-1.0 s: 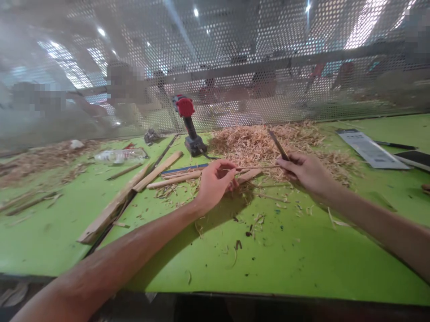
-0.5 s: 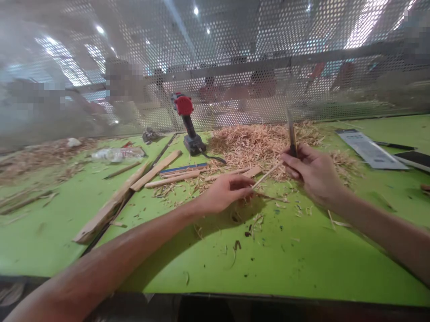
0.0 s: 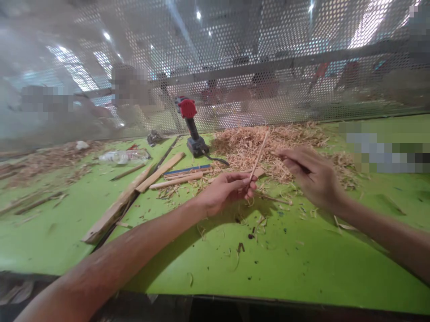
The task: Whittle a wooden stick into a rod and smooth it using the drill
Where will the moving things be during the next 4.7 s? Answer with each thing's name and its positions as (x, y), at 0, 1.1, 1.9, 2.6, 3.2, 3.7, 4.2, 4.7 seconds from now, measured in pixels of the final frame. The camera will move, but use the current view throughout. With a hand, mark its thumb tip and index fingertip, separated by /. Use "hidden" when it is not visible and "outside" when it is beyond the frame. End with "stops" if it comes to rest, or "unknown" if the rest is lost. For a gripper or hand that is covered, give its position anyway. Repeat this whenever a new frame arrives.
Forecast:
yellow-handled utility knife: (290, 158) (271, 161) (263, 173) (276, 161) (279, 157) (306, 149) (261, 173) (261, 171)
right hand: (283, 163)/(271, 162) (280, 166)/(272, 166) (272, 175)/(265, 173) (283, 165)/(274, 161) (288, 158)/(280, 155) (295, 150)/(286, 148) (272, 175)/(260, 173) (275, 172)/(263, 171)

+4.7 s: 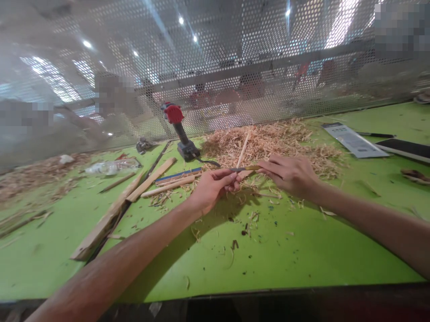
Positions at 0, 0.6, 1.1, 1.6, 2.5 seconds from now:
thin pale wooden stick: (243, 152) (245, 159) stops
yellow-handled utility knife: (250, 168) (264, 152) (308, 129) (255, 160) (259, 157)
left hand: (240, 174)/(241, 177) (240, 176)/(242, 173) (243, 182)/(244, 179) (244, 182)/(248, 173) (249, 186)/(252, 180)
right hand: (262, 168)/(252, 168) (273, 155)/(266, 152) (300, 129)/(294, 129) (265, 163)/(254, 162) (268, 160)/(260, 161)

